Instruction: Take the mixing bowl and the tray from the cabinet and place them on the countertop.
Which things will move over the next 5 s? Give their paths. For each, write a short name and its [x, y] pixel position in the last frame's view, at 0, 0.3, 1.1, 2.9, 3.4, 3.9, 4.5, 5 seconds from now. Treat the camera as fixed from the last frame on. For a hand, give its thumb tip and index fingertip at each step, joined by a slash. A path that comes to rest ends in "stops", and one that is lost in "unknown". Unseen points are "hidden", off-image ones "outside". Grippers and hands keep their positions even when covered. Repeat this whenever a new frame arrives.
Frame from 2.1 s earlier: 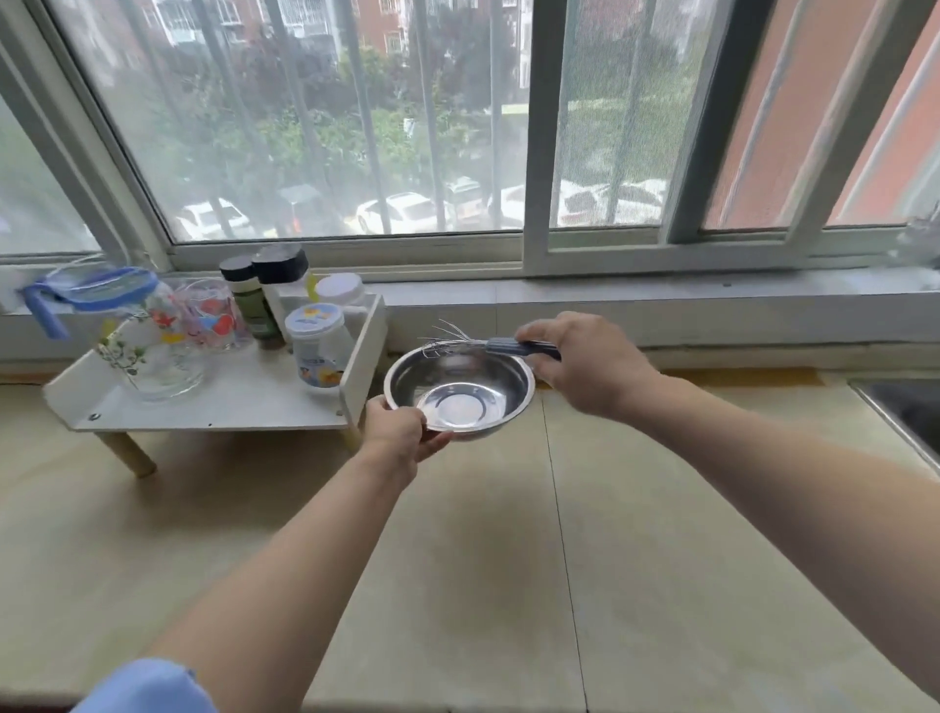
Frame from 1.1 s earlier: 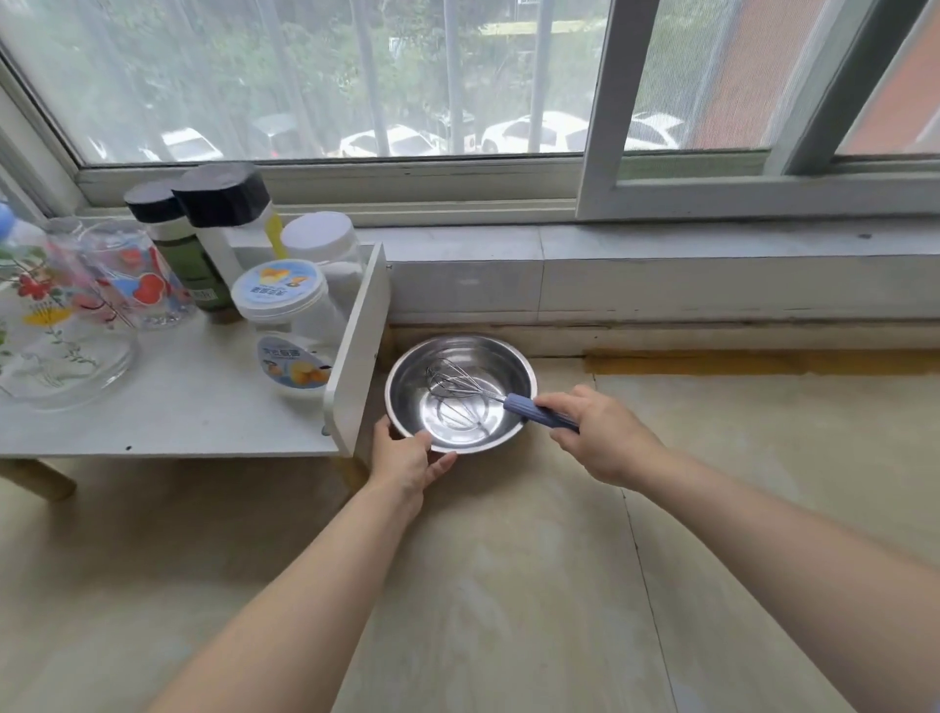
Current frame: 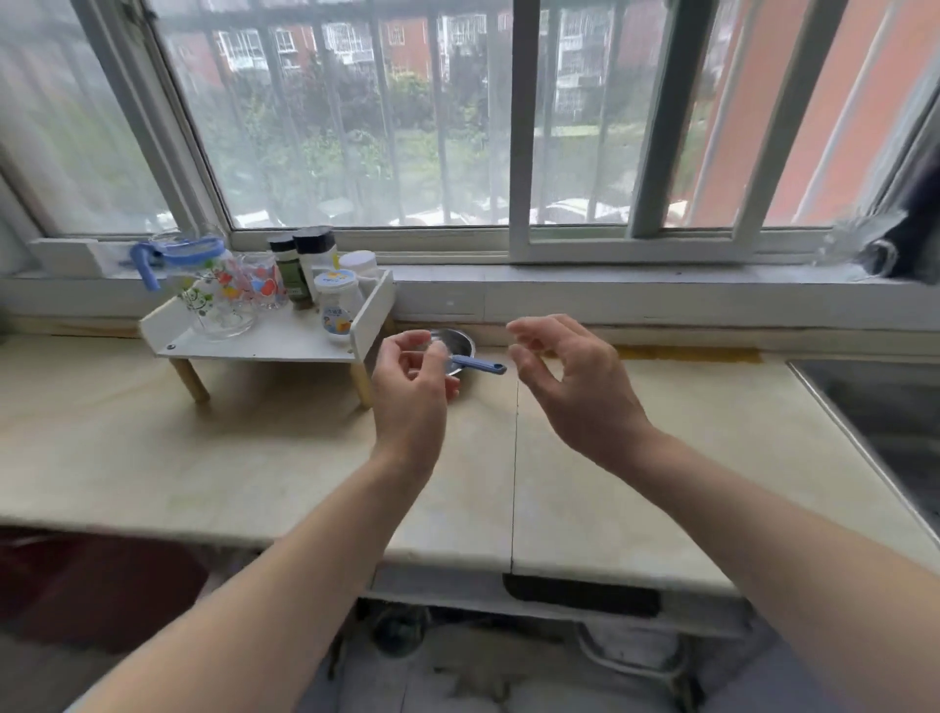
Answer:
rectangular steel tray: [582, 594] [582, 594] [582, 594] [573, 578] [551, 681] [499, 607] [561, 294] [622, 322]
left hand: [435, 340]/[435, 335] [490, 404]/[499, 399] [536, 666]/[542, 677] unknown
right hand: [512, 344]/[505, 325] [612, 416]/[596, 389] [591, 669]/[580, 672] [648, 613]/[663, 611] outside [688, 648]/[725, 688] [785, 359]/[790, 326] [768, 354]/[770, 337]

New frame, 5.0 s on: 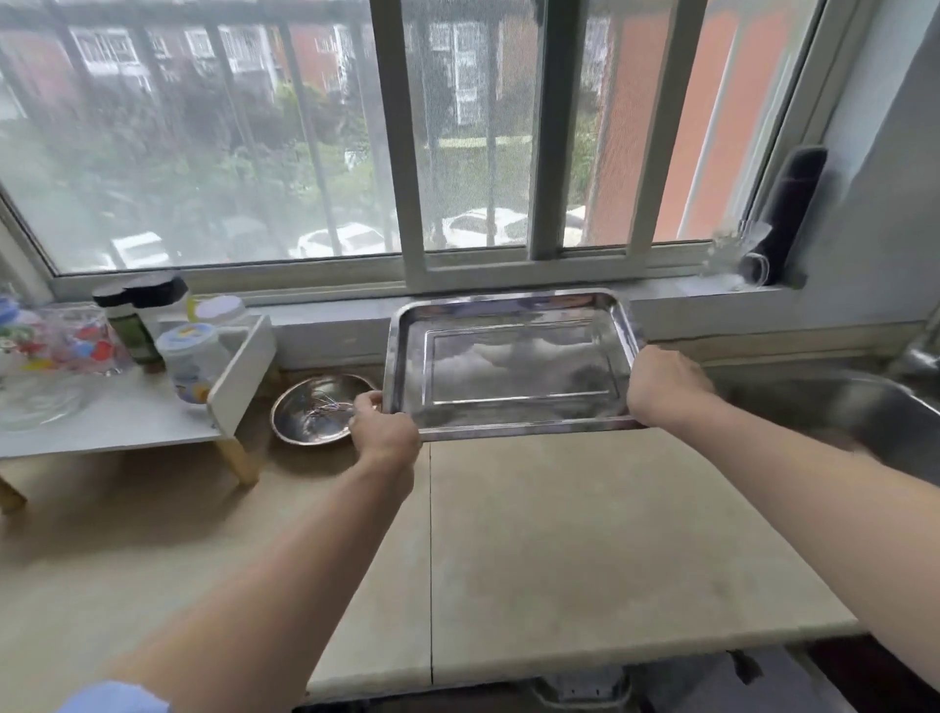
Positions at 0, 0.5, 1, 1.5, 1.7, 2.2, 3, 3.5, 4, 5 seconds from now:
rectangular steel tray: [514, 365] [521, 410] [475, 421] [455, 420] stops
left hand: [396, 426]/[394, 394] [423, 469]/[428, 448] [393, 459]/[388, 443] [378, 452]/[373, 441] [375, 457]/[371, 442] [376, 408]/[382, 398] [116, 450]/[125, 435] outside outside outside
right hand: [654, 388]/[655, 367] [627, 414]/[623, 409] [558, 418]/[562, 423] [538, 427]/[538, 420] [537, 433]/[531, 428] [470, 371]/[465, 356] [226, 433]/[238, 385] outside outside outside

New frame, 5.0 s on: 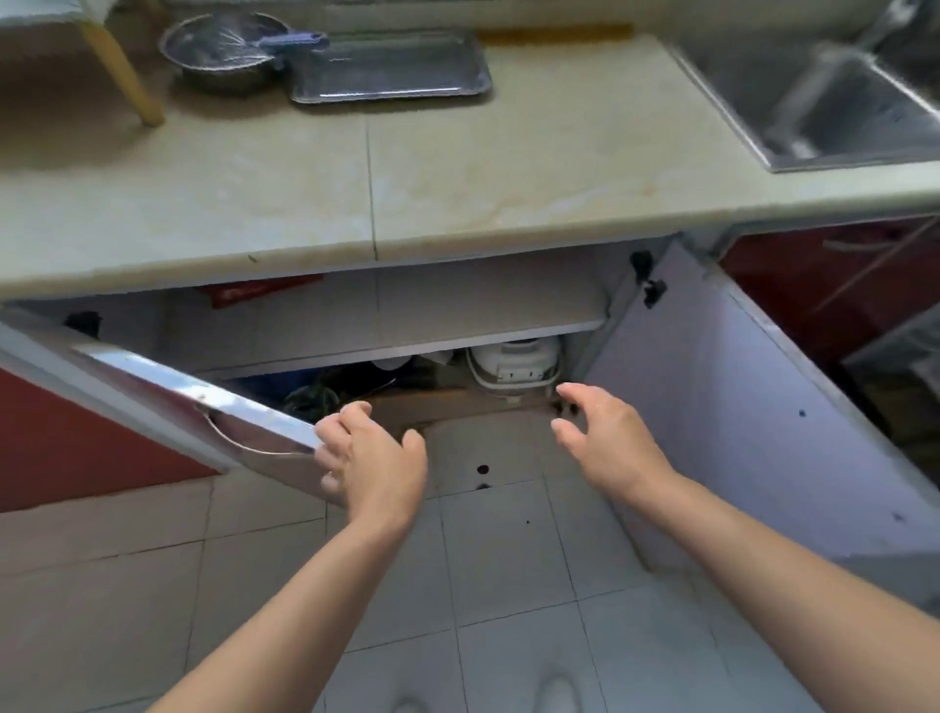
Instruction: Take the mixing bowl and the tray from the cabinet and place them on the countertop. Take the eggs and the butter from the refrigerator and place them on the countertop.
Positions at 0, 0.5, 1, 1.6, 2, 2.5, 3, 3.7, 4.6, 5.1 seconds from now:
red cabinet door with pale inner face: [220, 426] [436, 455] [436, 455] [436, 455] [260, 377] [258, 371] [278, 354] [271, 331] [245, 385] [245, 385]
red cabinet door with pale inner face: [756, 434] [786, 440] [767, 429] [602, 372] [569, 366] [557, 357] [553, 343] [548, 329] [529, 366] [529, 366]
left hand: [404, 432]/[366, 408] [768, 406]/[763, 401] [841, 488]/[817, 479] [529, 400]/[534, 398] [355, 397]/[345, 401] [348, 384]/[355, 381] [343, 366]/[359, 351] [358, 338]/[358, 281] outside unknown
right hand: [557, 416]/[558, 381] [858, 445]/[873, 428] [864, 470]/[828, 471] [590, 412]/[573, 393] [493, 396]/[490, 389] [460, 383]/[454, 373] [448, 355]/[443, 344] [431, 330]/[429, 315] outside unknown

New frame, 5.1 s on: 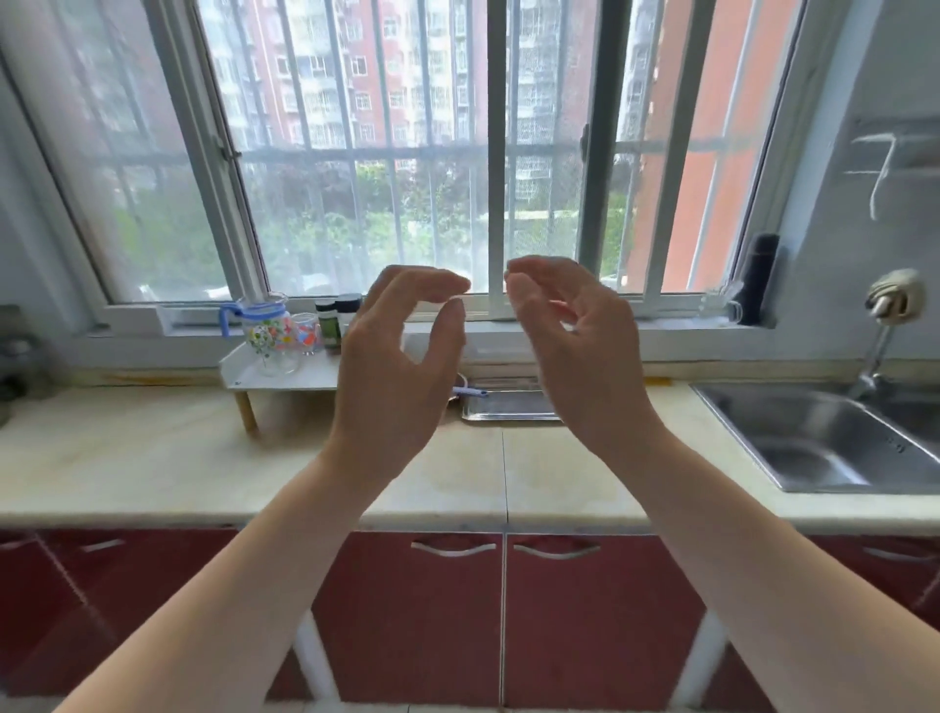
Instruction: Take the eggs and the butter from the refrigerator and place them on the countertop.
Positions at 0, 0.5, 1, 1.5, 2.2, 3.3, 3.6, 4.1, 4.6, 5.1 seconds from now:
left hand: [453, 299]/[469, 281] [582, 271]/[608, 271] unknown
right hand: [510, 273]/[502, 259] [701, 242]/[677, 235] unknown

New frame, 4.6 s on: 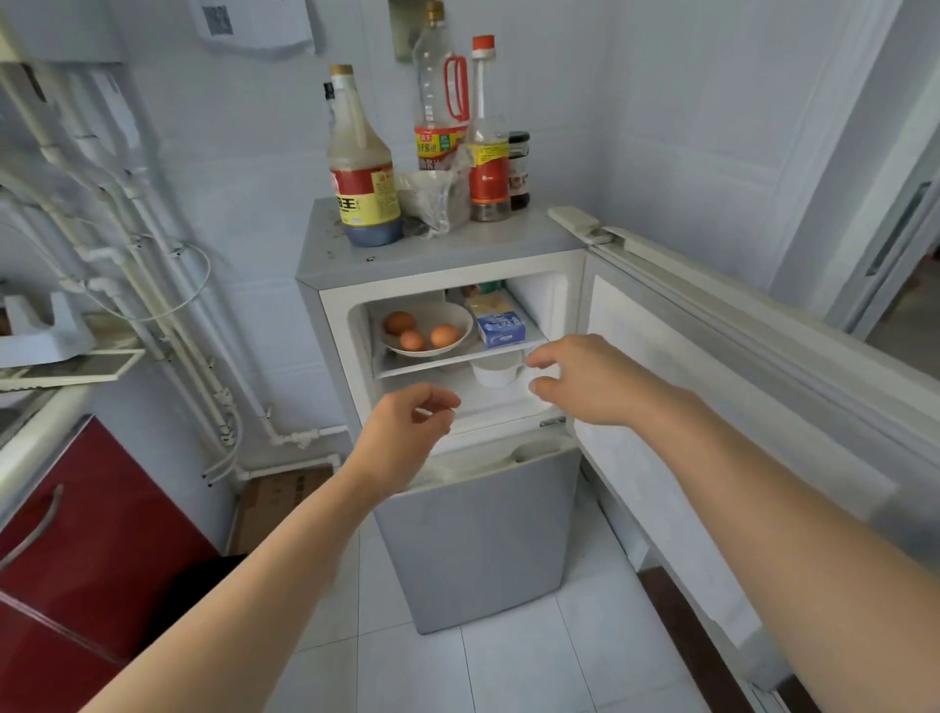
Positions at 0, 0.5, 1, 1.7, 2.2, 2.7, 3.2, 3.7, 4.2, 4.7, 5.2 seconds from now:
brown egg: [445, 335] [445, 335] [439, 335] [444, 321] [451, 328] [250, 272] outside hidden hidden hidden hidden
brown egg: [411, 340] [411, 340] [411, 340] [413, 335] [414, 331] [164, 305] outside hidden hidden hidden hidden
left hand: [449, 411]/[461, 406] [397, 362]/[411, 359] [412, 356]/[425, 354] [414, 337]/[408, 331] [423, 334]/[416, 323] [205, 305]/[186, 268] outside unknown
right hand: [538, 376]/[542, 368] [447, 341]/[445, 331] [438, 338]/[437, 320] [432, 327]/[440, 316] [436, 335]/[445, 329] [205, 283]/[214, 253] outside unknown

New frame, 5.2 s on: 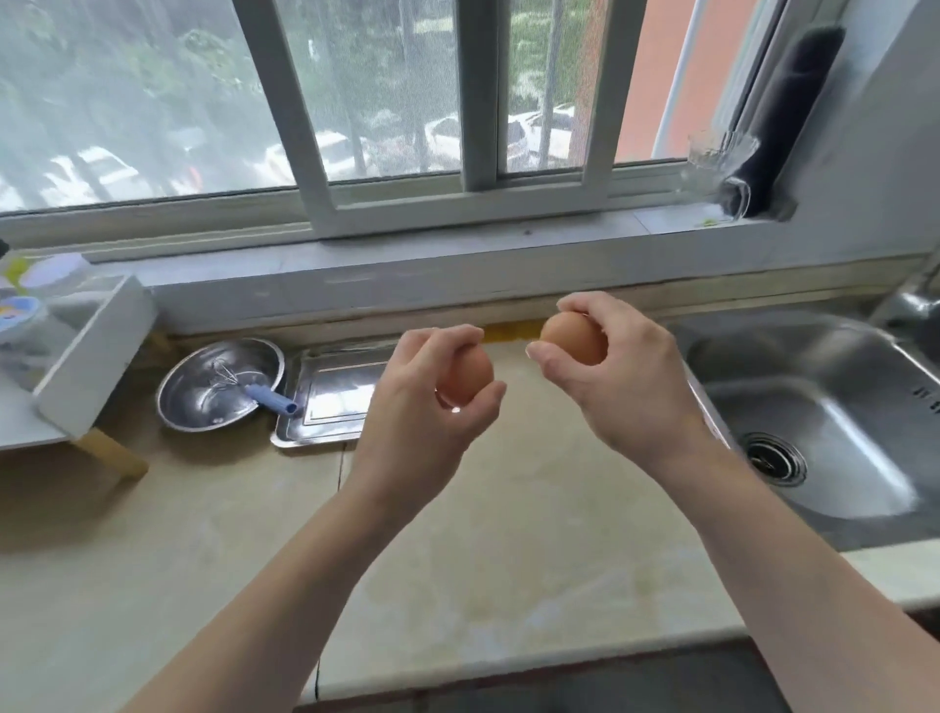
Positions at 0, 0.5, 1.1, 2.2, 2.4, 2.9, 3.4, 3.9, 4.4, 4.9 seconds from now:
brown egg: [573, 340] [543, 289] [524, 300] [502, 311] [502, 313] [503, 318] [499, 311] [506, 305] [506, 305] hidden
brown egg: [464, 373] [486, 338] [485, 336] [482, 334] [483, 334] [483, 332] [483, 332] [484, 328] hidden hidden
left hand: [499, 382]/[487, 330] [505, 345]/[487, 317] [491, 339]/[481, 324] [486, 344]/[474, 314] [487, 348]/[475, 315] [490, 350]/[478, 318] [484, 350]/[477, 320] [486, 335]/[476, 308] [491, 203]/[496, 173] [457, 169]/[490, 108]
right hand: [530, 337]/[550, 303] [520, 314]/[532, 295] [509, 330]/[513, 313] [496, 338]/[503, 311] [497, 341]/[503, 311] [501, 344]/[504, 325] [500, 338]/[504, 316] [500, 319]/[505, 300] [533, 183]/[525, 175] [627, 166]/[615, 128]

